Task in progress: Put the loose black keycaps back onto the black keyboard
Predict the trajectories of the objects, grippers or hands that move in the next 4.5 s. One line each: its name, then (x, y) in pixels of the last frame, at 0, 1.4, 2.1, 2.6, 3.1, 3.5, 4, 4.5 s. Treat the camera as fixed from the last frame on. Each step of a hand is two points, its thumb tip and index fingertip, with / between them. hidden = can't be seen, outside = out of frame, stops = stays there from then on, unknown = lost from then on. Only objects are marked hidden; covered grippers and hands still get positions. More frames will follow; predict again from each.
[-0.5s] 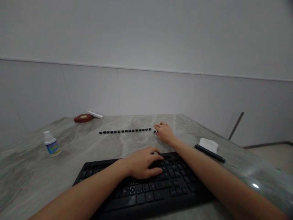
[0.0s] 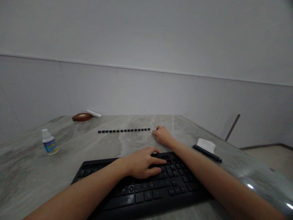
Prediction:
black keycap: (153, 134) (169, 149) (169, 150) (170, 157) (169, 160) (170, 160) (170, 162) (170, 165)
left hand: (161, 172)/(168, 163) (161, 170)/(166, 138) (159, 170)/(171, 148) (161, 171)/(167, 155) (161, 170)/(168, 157) (162, 170)/(169, 158) (161, 170)/(173, 164) (161, 171)/(174, 166)
right hand: (156, 134)/(155, 136) (173, 151)/(167, 138) (172, 151)/(167, 140) (172, 160)/(171, 162) (173, 162)/(170, 163) (174, 162)/(172, 165) (176, 165)/(173, 169) (174, 165)/(174, 171)

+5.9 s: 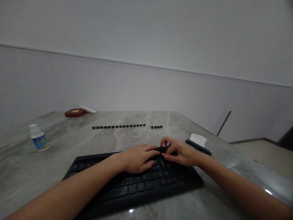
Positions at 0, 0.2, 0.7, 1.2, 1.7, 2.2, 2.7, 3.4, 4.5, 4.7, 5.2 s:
black keyboard: (134, 177) (135, 178) (132, 175) (113, 172) (105, 171) stops
black keycap: (152, 127) (152, 127) (152, 127) (152, 127) (152, 127) (153, 128) (153, 128) (153, 142) (150, 151) stops
left hand: (155, 165)/(163, 156) (159, 198)/(161, 152) (159, 207)/(161, 151) (125, 194)/(141, 147) (134, 136)/(133, 141) (137, 139)/(136, 143) (138, 139)/(136, 143) (151, 145)/(153, 141) (141, 142)/(148, 143) (141, 142)/(148, 144) (139, 145)/(148, 149)
right hand: (165, 159)/(167, 163) (165, 158)/(168, 164) (168, 142)/(169, 145) (157, 142)/(156, 143) (153, 129)/(151, 128) (154, 128)/(150, 127) (154, 129)/(151, 129) (155, 145)/(155, 136) (150, 154)/(149, 155) (150, 154)/(149, 157) (151, 154)/(150, 158)

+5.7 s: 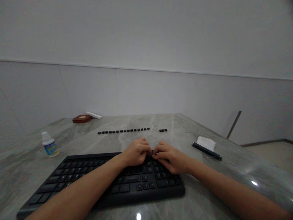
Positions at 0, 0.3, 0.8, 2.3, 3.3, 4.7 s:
black keycap: (161, 131) (161, 131) (161, 131) hidden (159, 146) (157, 156)
left hand: (145, 152)/(152, 157) (146, 153)/(153, 160) (150, 160)/(155, 161) (140, 150)/(147, 154) (156, 149)/(157, 147) (144, 154)/(152, 155)
right hand: (159, 159)/(154, 164) (164, 161)/(155, 165) (162, 160)/(154, 164) (165, 147)/(159, 138) (161, 148)/(158, 139) (161, 158)/(158, 160)

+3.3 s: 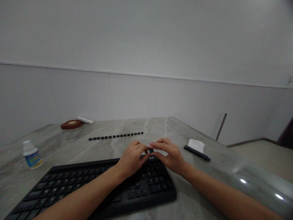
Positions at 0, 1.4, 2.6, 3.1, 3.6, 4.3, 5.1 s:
black keycap: (151, 150) (150, 161) stops
left hand: (149, 154)/(150, 152) (137, 159)/(145, 160) (138, 163)/(148, 165) (138, 163)/(148, 164) (140, 162)/(150, 164) (139, 162)/(149, 164) (142, 166)/(152, 168)
right hand: (154, 153)/(150, 144) (153, 163)/(150, 165) (161, 164)/(152, 168) (153, 164)/(152, 167) (153, 163)/(152, 167) (153, 164)/(154, 166) (152, 167)/(155, 173)

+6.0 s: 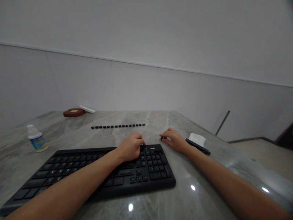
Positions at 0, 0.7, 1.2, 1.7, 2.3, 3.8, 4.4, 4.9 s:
black keycap: (162, 138) (156, 139) (156, 143) (156, 150) (157, 154) hidden hidden hidden
left hand: (137, 145)/(145, 147) (141, 151)/(158, 136) (139, 151)/(154, 143) (141, 150)/(151, 153) (143, 153)/(159, 154) (141, 149)/(150, 143) (147, 148)/(152, 148) (146, 148)/(151, 148)
right hand: (162, 139)/(158, 137) (158, 141)/(156, 131) (159, 145)/(156, 143) (157, 154)/(156, 155) (158, 155)/(159, 158) (159, 143)/(150, 137) (159, 143)/(150, 146) (160, 145)/(154, 146)

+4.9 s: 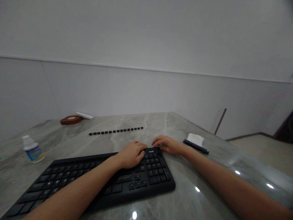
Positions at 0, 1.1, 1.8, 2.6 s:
black keycap: hidden (149, 146) (159, 154) (159, 154)
right hand: (158, 147)/(152, 149) (153, 149)/(147, 144) (160, 156)/(161, 158) (161, 156)/(160, 158)

